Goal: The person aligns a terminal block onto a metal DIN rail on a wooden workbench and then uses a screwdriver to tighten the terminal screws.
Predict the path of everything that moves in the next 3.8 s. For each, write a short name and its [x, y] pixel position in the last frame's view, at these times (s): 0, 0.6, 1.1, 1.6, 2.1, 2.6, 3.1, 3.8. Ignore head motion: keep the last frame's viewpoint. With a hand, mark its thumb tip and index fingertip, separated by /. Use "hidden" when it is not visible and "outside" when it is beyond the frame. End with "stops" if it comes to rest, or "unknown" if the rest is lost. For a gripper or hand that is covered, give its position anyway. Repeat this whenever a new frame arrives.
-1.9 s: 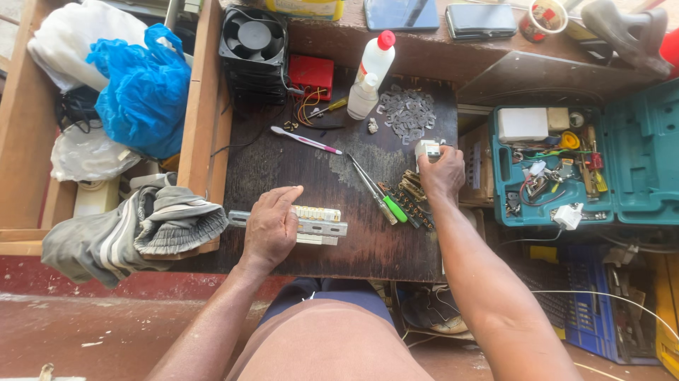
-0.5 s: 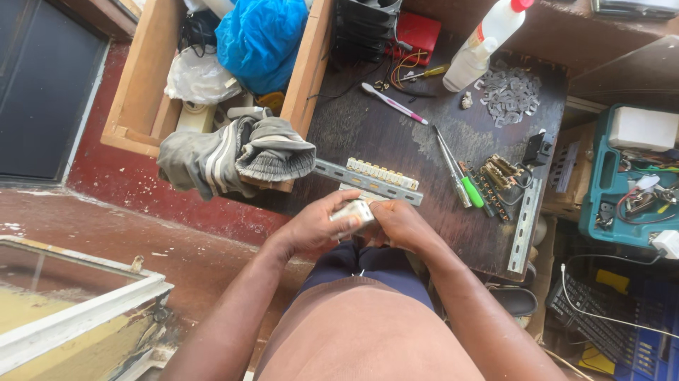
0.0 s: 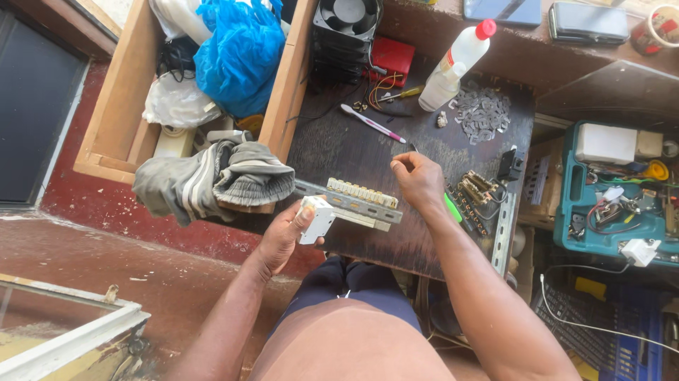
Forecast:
white two-pole circuit breaker: [316, 219] [326, 167] [331, 164] [345, 174] [343, 178] [344, 182] [326, 165] [318, 162]
small yellowish clip: hidden hidden [369, 112] [378, 149] [364, 159] [349, 166] [364, 153] [380, 154]
left hand: [309, 208]/[326, 201] [322, 150]/[334, 161] [326, 146]/[338, 151] [346, 158]/[344, 159] [337, 157]/[342, 149] [330, 160]/[344, 155] [306, 137]/[332, 136] [298, 145]/[331, 131]
right hand: [395, 164]/[398, 161] [367, 103]/[363, 100] [373, 117]/[371, 121] [388, 152]/[379, 155] [374, 158]/[368, 157] [358, 164]/[351, 162] [374, 151]/[366, 149] [392, 153]/[383, 150]

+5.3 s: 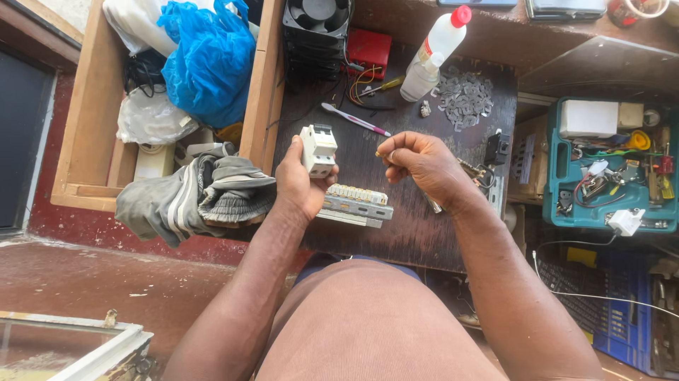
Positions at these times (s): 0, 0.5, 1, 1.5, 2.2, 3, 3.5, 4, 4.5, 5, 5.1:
white two-pole circuit breaker: [318, 149] [315, 139] [310, 140] [333, 156] [335, 160] [333, 165] [337, 158] stops
small yellowish clip: [378, 153] [372, 158] [371, 149] [343, 152] [336, 150] [327, 150] [338, 145] [344, 147] [340, 142] hidden hidden
left hand: [294, 135]/[322, 137] [291, 144]/[323, 144] [318, 144]/[314, 133] [342, 167]/[327, 146] [346, 168]/[328, 147] [346, 167]/[325, 152] [344, 170]/[325, 150] [349, 168]/[325, 151] stops
right hand: [390, 153]/[381, 153] [384, 156]/[374, 155] [387, 145]/[374, 145] [352, 154]/[344, 149] [351, 150]/[343, 146] [334, 156]/[334, 147] [347, 143]/[350, 128] [340, 151]/[348, 135] [341, 151]/[350, 139] [340, 146]/[349, 139] [344, 145]/[352, 140]

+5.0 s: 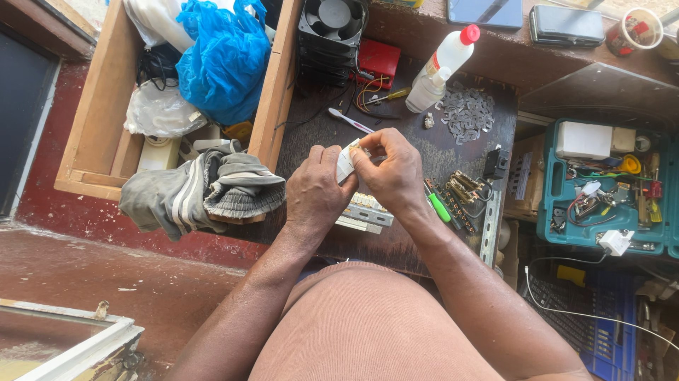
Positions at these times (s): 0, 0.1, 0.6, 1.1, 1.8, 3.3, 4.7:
white two-pole circuit breaker: [347, 162] [347, 162] [346, 169] [327, 173] [322, 169] [334, 177] [336, 181]
small yellowish clip: hidden hidden hidden [331, 159] [325, 154] [340, 165] [344, 171]
left hand: [360, 170]/[338, 154] [360, 170]/[338, 152] [363, 175]/[334, 167] [336, 183]/[324, 150] [332, 179]/[317, 147] [343, 194]/[333, 155] [346, 201]/[342, 160]
right hand: [354, 152]/[364, 145] [358, 151]/[366, 147] [352, 159]/[356, 150] [353, 124]/[355, 116] [340, 114]/[339, 107] [371, 155]/[356, 155] [360, 166]/[350, 157]

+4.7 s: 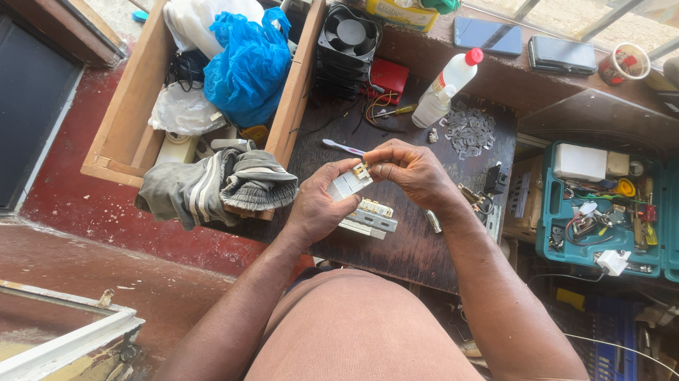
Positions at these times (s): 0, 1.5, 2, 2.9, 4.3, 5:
white two-pole circuit breaker: [350, 181] [338, 174] [329, 169] [338, 174] [347, 178] [350, 178]
small yellowish clip: [359, 171] hidden [331, 157] [337, 164] [340, 170] [344, 170]
left hand: [359, 200]/[357, 161] [347, 186]/[333, 148] [341, 177]/[323, 144] [323, 178]/[332, 156] [331, 178]/[343, 158] [336, 179]/[349, 158]
right hand: [375, 168]/[365, 159] [357, 143]/[351, 145] [352, 116]/[356, 109] [359, 153]/[353, 161] [367, 164]/[366, 160] [375, 159]/[367, 154]

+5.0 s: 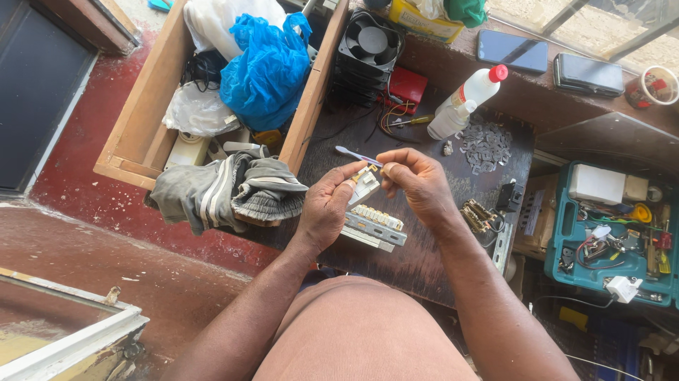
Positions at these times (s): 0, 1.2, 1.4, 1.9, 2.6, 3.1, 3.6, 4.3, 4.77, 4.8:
right hand: [389, 168]/[381, 162] [383, 178]/[395, 170] [382, 178]/[392, 171] [385, 185]/[379, 176] [380, 182]/[373, 171] [387, 170]/[387, 160] [381, 173]/[377, 162] [380, 170]/[376, 163] [376, 172]/[377, 155] [376, 172]/[377, 154]

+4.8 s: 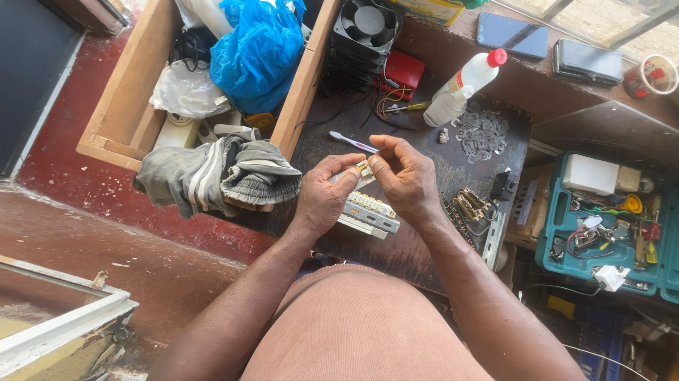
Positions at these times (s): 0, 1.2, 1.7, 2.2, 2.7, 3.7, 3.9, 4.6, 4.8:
white two-pole circuit breaker: [361, 176] [350, 176] [335, 189] [334, 192] [331, 191] [326, 196] [322, 195] [298, 221] [294, 223]
small yellowish clip: [363, 165] [352, 164] [337, 174] [335, 175] [333, 174] [327, 178] [323, 176] [299, 205] [293, 208]
left hand: [356, 172]/[362, 160] [345, 170]/[348, 160] [329, 179]/[340, 165] [328, 178]/[336, 168] [327, 180]/[331, 169] [323, 188]/[325, 171] [319, 186]/[321, 171] [296, 216]/[296, 195] [292, 216]/[295, 199]
right hand: [374, 160]/[375, 141] [371, 168]/[365, 149] [352, 182]/[346, 152] [351, 184]/[349, 156] [349, 183]/[346, 157] [341, 188]/[338, 163] [338, 184]/[335, 158] [365, 224]/[392, 182] [419, 206]/[426, 186]

